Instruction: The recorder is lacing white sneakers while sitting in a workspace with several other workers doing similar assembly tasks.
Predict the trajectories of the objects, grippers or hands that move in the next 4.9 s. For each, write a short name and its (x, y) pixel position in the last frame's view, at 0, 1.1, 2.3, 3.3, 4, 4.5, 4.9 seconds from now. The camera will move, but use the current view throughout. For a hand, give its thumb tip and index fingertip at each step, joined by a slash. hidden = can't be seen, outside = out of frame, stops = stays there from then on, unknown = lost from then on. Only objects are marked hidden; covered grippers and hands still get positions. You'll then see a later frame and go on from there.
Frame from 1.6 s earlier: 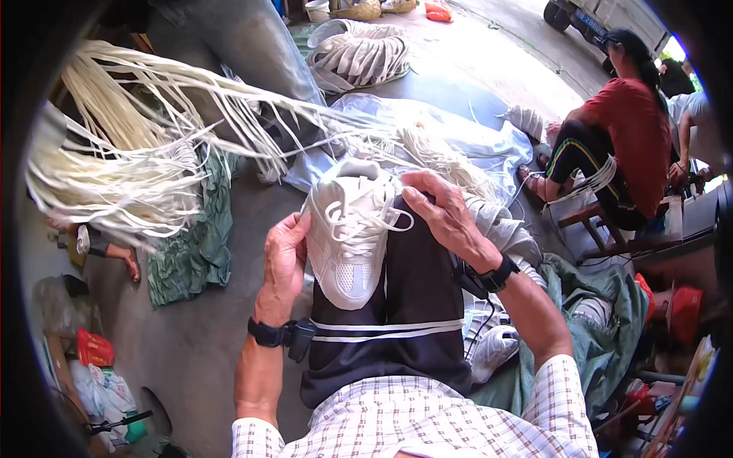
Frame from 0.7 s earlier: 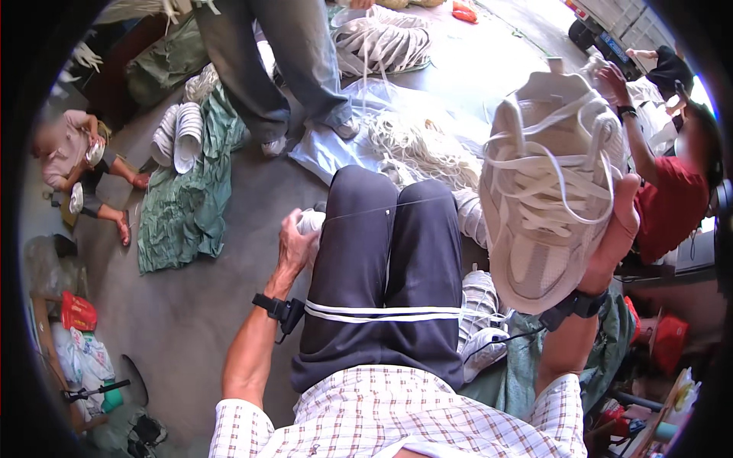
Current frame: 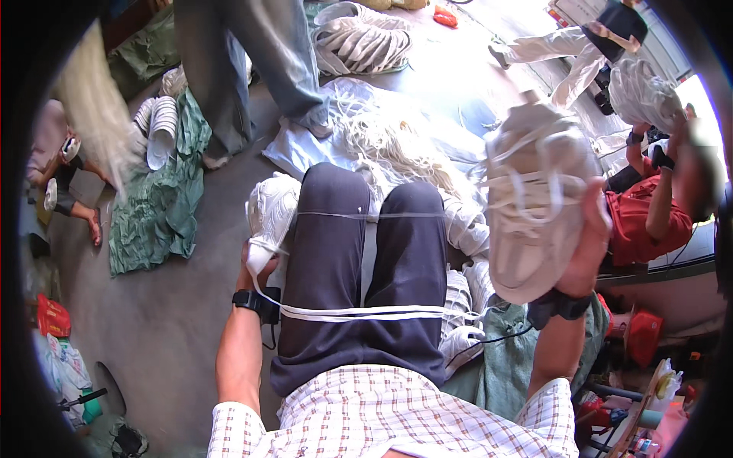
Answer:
white mesh sneaker upper: (271, 215) (334, 213) (350, 210) (340, 207) stops
flat white shoelace: (364, 309) (364, 309) (360, 301) (416, 284) (371, 301) (363, 302) (362, 296)
left hand: (264, 235)/(278, 228) (292, 192)/(290, 188) (344, 223)/(331, 180) (267, 298)/(275, 320) (363, 304)/(360, 311) (361, 301)/(358, 308) (359, 291)/(357, 296)
right hand: (602, 188)/(566, 164) (366, 203)/(362, 160) (373, 299)/(377, 288) (583, 240)/(576, 265) (375, 309)/(380, 312) (373, 305)/(369, 294) (369, 298)/(371, 291)

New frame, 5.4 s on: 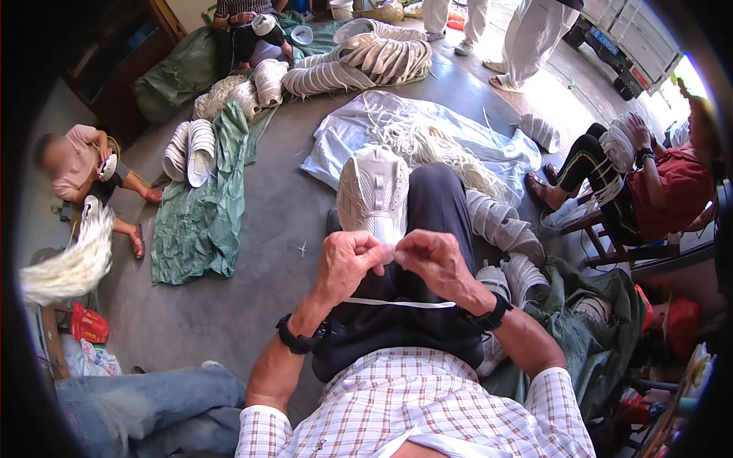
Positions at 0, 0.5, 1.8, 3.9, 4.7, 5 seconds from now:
white mesh sneaker upper: (373, 197) (374, 199) (374, 195) (377, 214) stops
flat white shoelace: (393, 251) (383, 213) (374, 205) (380, 216) (380, 218) (375, 225)
left hand: (388, 247)/(384, 254) (376, 214)/(365, 213) (367, 209)/(362, 197) (86, 326)/(93, 334) (145, 249)/(151, 240) (269, 233)/(282, 227)
right hand: (400, 256)/(400, 253) (397, 209)/(398, 205) (391, 205)/(392, 201) (629, 275)/(628, 280) (660, 306)/(655, 303) (549, 291)/(542, 287)

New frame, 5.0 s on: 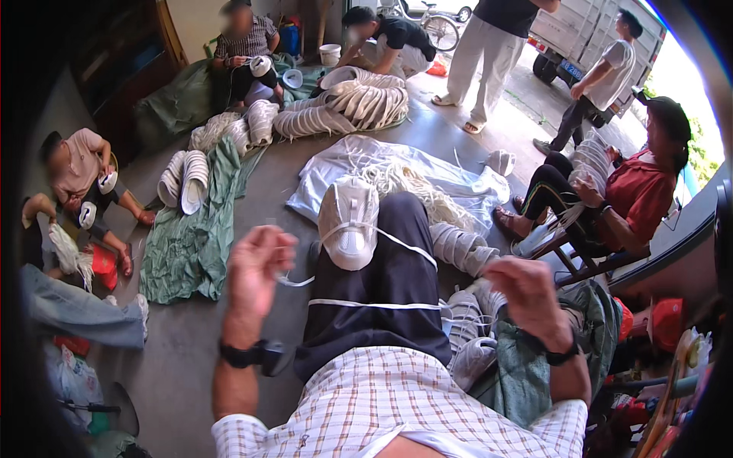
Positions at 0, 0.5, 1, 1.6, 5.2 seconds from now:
flat white shoelace: (349, 227) (376, 271) (381, 272) (386, 264) (427, 148)
left hand: (267, 234)/(277, 231) (372, 268)/(385, 274) (376, 267)/(388, 274) (384, 271)/(393, 278) (360, 224)/(354, 220)
right hand: (499, 280)/(491, 276) (385, 278)/(389, 258) (400, 265)/(394, 264) (392, 270)/(390, 266) unknown

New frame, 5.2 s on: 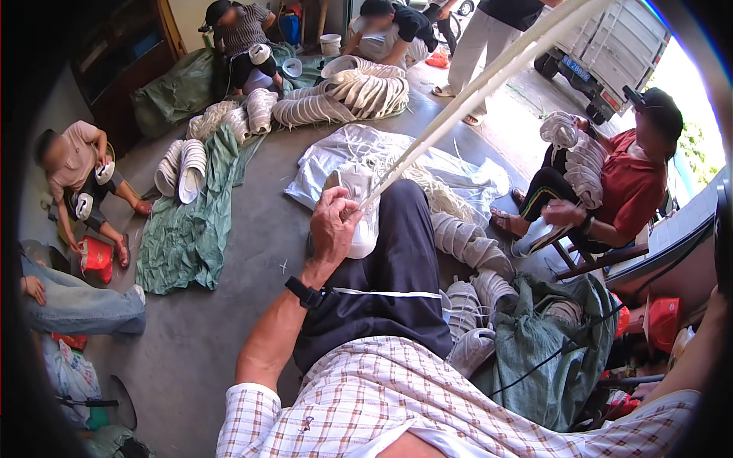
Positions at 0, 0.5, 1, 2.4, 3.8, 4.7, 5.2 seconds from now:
flat white shoelace: (429, 137) (432, 130) (365, 210) (359, 224) (368, 220) (377, 226) (378, 219)
left hand: (360, 213)/(354, 209) (363, 207)/(358, 203) (229, 202)/(241, 198) (354, 217)/(357, 209) (356, 227)/(363, 211) (361, 224)/(367, 215) (363, 217)/(361, 216)

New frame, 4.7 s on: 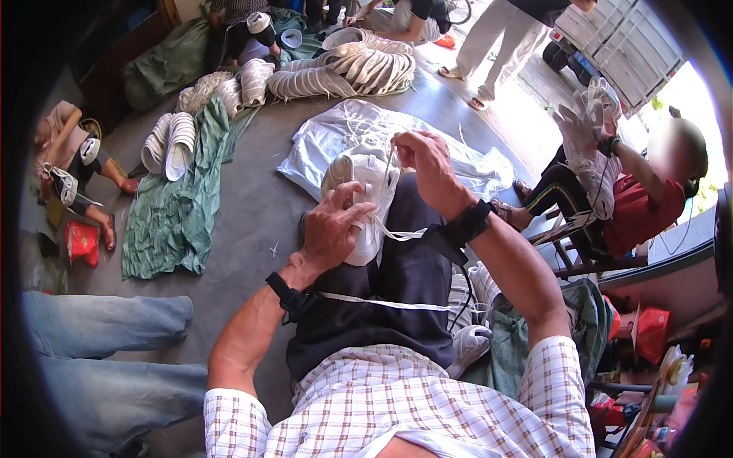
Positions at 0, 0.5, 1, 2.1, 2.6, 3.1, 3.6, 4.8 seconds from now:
flat white shoelace: (381, 223) (385, 217) (403, 193) (367, 216) (357, 209) (333, 246) (348, 272) (355, 216)
left hand: (362, 218)/(370, 209) (366, 211)/(363, 209) (371, 208)/(365, 206) (250, 174)/(271, 175) (96, 294)/(101, 285) (320, 239)/(332, 232) (316, 287)/(320, 274) (344, 215)/(336, 219)
right hand: (400, 140)/(397, 152) (443, 65)/(442, 81) unknown

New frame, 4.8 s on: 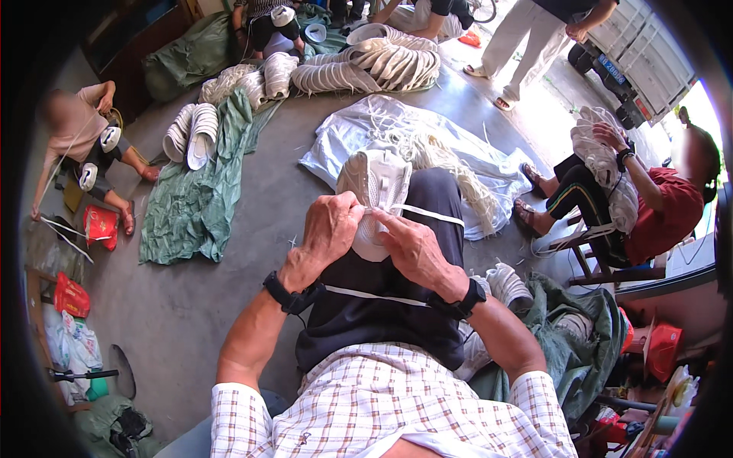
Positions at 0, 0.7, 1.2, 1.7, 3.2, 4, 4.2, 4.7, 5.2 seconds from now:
flat white shoelace: (372, 211) (369, 209) (363, 209) (358, 208) (381, 209) (379, 206) (391, 202) (398, 203) (399, 203)
left hand: (362, 209)/(354, 213) (357, 201)/(366, 186) (349, 214)/(356, 196) (355, 215)/(356, 196) (344, 225)/(330, 210) (332, 205)/(347, 219) (349, 208)/(362, 216) (375, 226)/(364, 224) (372, 229)/(363, 230)
right hand: (385, 238)/(376, 213) (381, 239)/(374, 211) (379, 231)/(369, 210) (369, 205)/(362, 204) (517, 185)/(520, 174) (436, 176)/(439, 176) (490, 166)/(494, 170) (509, 167)/(503, 170) (525, 171)/(516, 165)

